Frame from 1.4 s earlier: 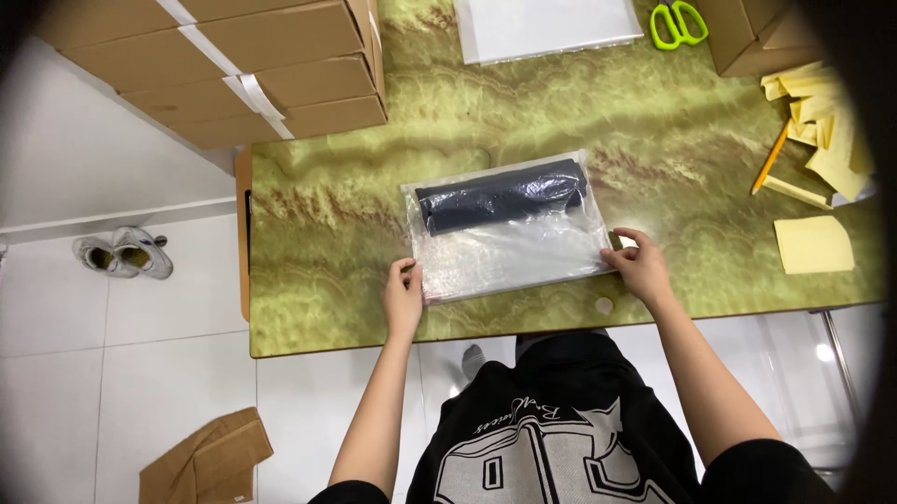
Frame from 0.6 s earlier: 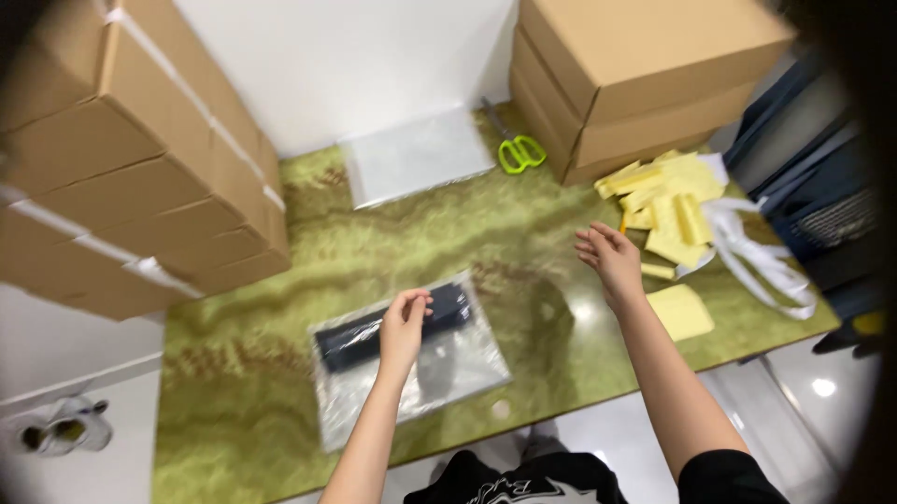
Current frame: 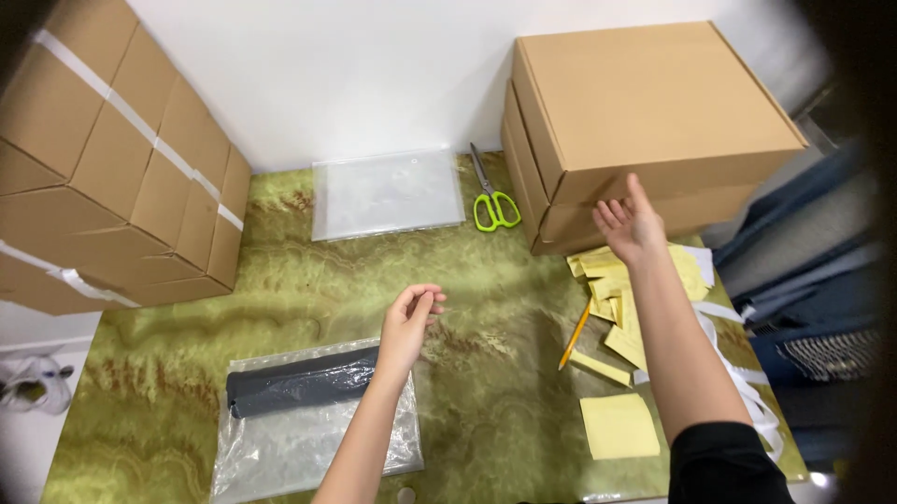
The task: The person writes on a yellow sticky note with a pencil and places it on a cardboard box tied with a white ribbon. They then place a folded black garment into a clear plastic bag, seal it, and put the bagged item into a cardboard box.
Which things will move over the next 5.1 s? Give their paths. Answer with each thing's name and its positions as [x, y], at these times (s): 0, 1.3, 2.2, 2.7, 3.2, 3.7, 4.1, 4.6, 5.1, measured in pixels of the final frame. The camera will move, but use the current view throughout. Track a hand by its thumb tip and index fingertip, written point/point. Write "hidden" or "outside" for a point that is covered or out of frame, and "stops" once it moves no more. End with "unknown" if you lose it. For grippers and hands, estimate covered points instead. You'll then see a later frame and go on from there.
clear plastic bag with black garment: [317, 421] [317, 421] [317, 421] [317, 421] [317, 421] [317, 421] [321, 427] [299, 451] [277, 477]
cardboard box with hinged lid: [650, 109] [433, 219] [408, 284] [406, 247] [392, 242] [400, 241] stops
left hand: [431, 295]/[440, 290] [284, 375]/[273, 329] [246, 347]/[257, 329] [261, 325]/[267, 307] [246, 327]/[264, 314] [217, 382]/[208, 373] [251, 417]/[225, 393] [218, 471]/[211, 439] [161, 462]/[164, 451]
right hand: [631, 174]/[625, 201] [367, 345]/[394, 347] [381, 361]/[379, 374] [318, 166]/[329, 164] [289, 83]/[314, 66] [376, 297]/[366, 306] [402, 398]/[423, 381] [375, 467]/[386, 456] [356, 392]/[373, 390]

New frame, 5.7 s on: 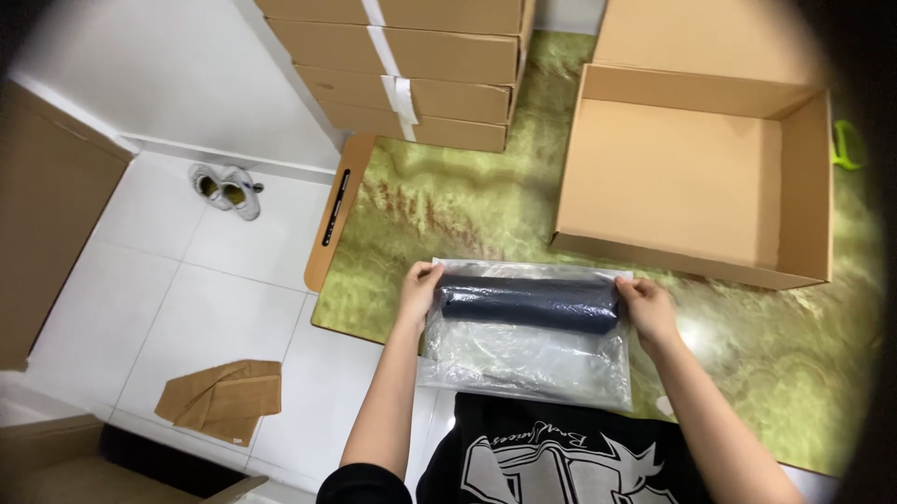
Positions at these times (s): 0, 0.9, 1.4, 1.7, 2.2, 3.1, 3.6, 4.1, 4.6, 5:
clear plastic bag with black garment: [527, 330] [531, 323] [543, 304] [655, 221] [672, 189] [645, 199] [645, 199] [645, 199] hidden hidden
cardboard box with hinged lid: [691, 151] [691, 151] [691, 151] [691, 151] [691, 151] [687, 130] [683, 144] [692, 187] [664, 201] [657, 197]
left hand: [442, 263]/[438, 264] [463, 285]/[448, 283] [465, 259]/[445, 249] [577, 177]/[567, 167] [619, 167]/[597, 154] [542, 193]/[557, 188] [535, 188]/[543, 172] [516, 188]/[519, 179] [517, 180]/[517, 174] [540, 207]/[521, 194]
right hand: [616, 276]/[615, 282] [605, 318]/[622, 310] [637, 305]/[652, 290] [783, 223]/[781, 205] [752, 167]/[771, 163] [849, 79]/[865, 65] [863, 155]/[859, 143] [851, 269]/[866, 271] [782, 326]/[806, 287] [730, 341]/[748, 305]

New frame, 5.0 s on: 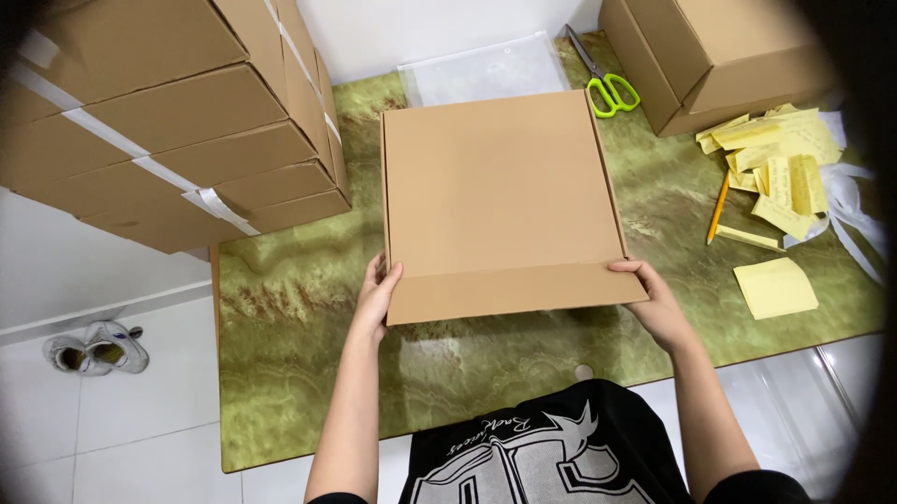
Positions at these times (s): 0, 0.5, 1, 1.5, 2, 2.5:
cardboard box with hinged lid: [502, 203] [501, 207] [506, 212] [516, 175] [524, 157] [518, 144]
left hand: [402, 261]/[384, 251] [399, 258]/[388, 253] [389, 252]/[378, 243] [332, 225]/[361, 202] [324, 214]/[342, 183] [385, 187]/[341, 158]
right hand: [613, 302]/[612, 265] [601, 281]/[641, 232] [617, 204]/[612, 225] [706, 178]/[649, 169] [739, 148]/[684, 117] [652, 169]/[677, 113]

